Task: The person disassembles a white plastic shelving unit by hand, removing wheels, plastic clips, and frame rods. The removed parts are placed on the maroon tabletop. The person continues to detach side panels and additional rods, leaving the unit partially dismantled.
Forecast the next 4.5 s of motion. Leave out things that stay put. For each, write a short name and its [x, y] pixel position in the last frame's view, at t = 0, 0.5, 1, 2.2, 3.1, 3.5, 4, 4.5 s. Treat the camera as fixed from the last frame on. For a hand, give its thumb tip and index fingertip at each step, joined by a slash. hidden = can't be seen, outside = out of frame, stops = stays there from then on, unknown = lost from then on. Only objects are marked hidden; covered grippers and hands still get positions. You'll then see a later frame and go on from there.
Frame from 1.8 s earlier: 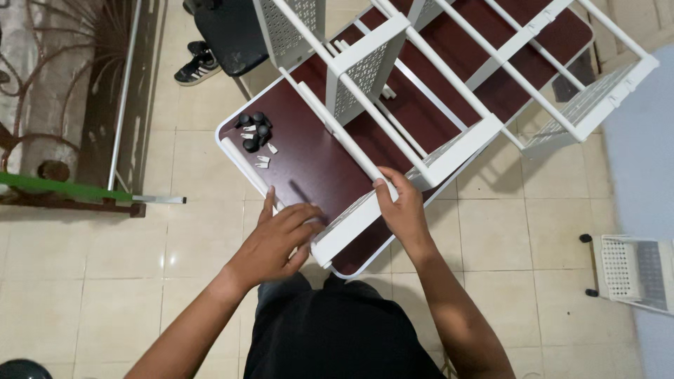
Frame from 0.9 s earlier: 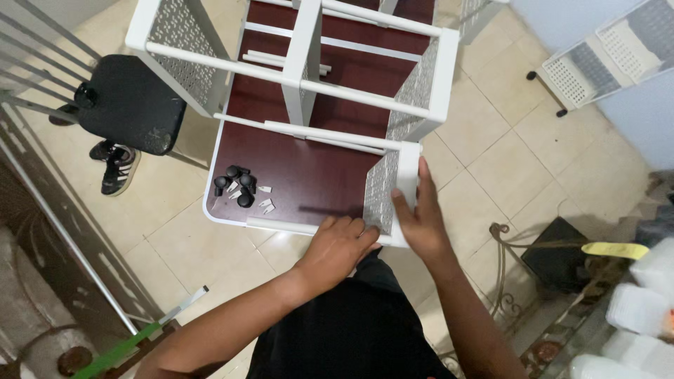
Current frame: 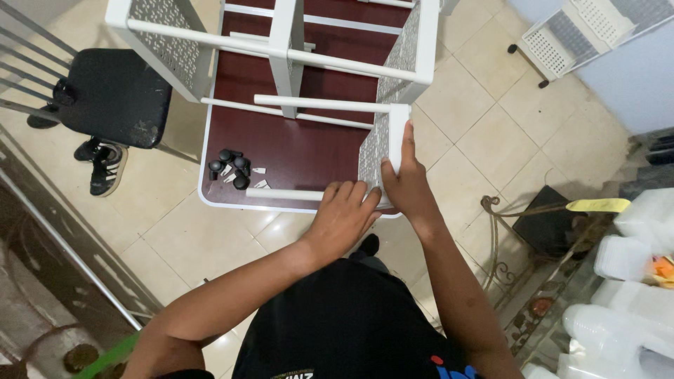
white plastic rod: [312, 196] [305, 198] [294, 194] [268, 145] stops
left hand: [376, 217]/[376, 195] [383, 197]/[367, 205] [359, 205]/[361, 196] [299, 157]/[308, 152] [296, 160]/[301, 145] [325, 156]/[318, 146] [362, 121]/[359, 96] [370, 107]/[348, 120]

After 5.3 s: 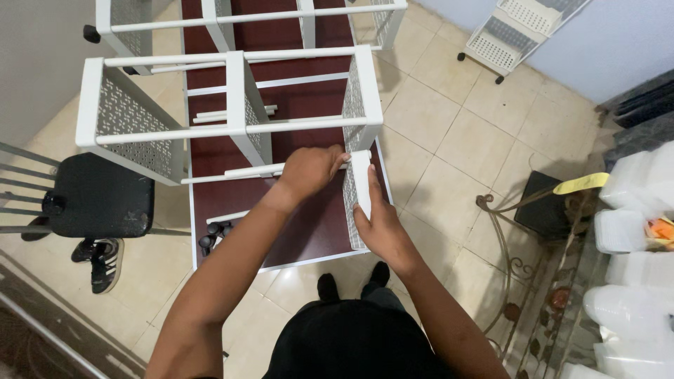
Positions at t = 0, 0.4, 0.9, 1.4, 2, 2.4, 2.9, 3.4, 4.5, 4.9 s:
white perforated shelf tray: [357, 200] [357, 201] [355, 203] [357, 205] [353, 203] [355, 205] [357, 206] [358, 205] [345, 224] [347, 222]
white plastic rod: [288, 166] [287, 167] [283, 172] [285, 174] [281, 174] [282, 178] [283, 178] [278, 189] [289, 218] [291, 218]
left hand: [346, 156]/[335, 161] [342, 159]/[337, 159] [344, 162]/[332, 166] [334, 172]/[327, 166] [332, 172]/[323, 160] [328, 175]/[317, 170] [329, 176]/[321, 167] [321, 171]/[309, 181] [299, 223]/[287, 214] [295, 224]/[289, 213]
right hand: [356, 207]/[374, 166] [355, 208]/[374, 166] [354, 210]/[372, 168] [354, 212]/[372, 169] [349, 211]/[367, 167] [351, 212]/[369, 169] [353, 213]/[371, 172] [355, 213]/[373, 170] [389, 237]/[397, 218] [391, 239]/[391, 226]

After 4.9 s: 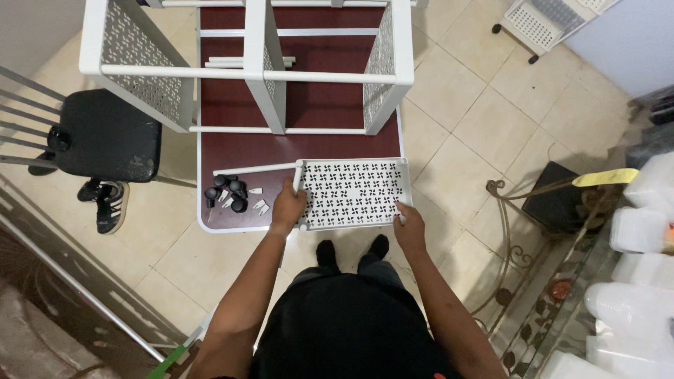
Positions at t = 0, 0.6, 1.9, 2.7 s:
white plastic rod: [296, 184] [302, 186] [361, 207] [362, 221]
left hand: [300, 191]/[295, 180] [302, 196]/[300, 178] [330, 215]/[336, 206] [319, 222]/[327, 218]
right hand: [396, 216]/[397, 203] [396, 218]/[398, 205] [400, 205]/[398, 203] [414, 203]/[410, 197]

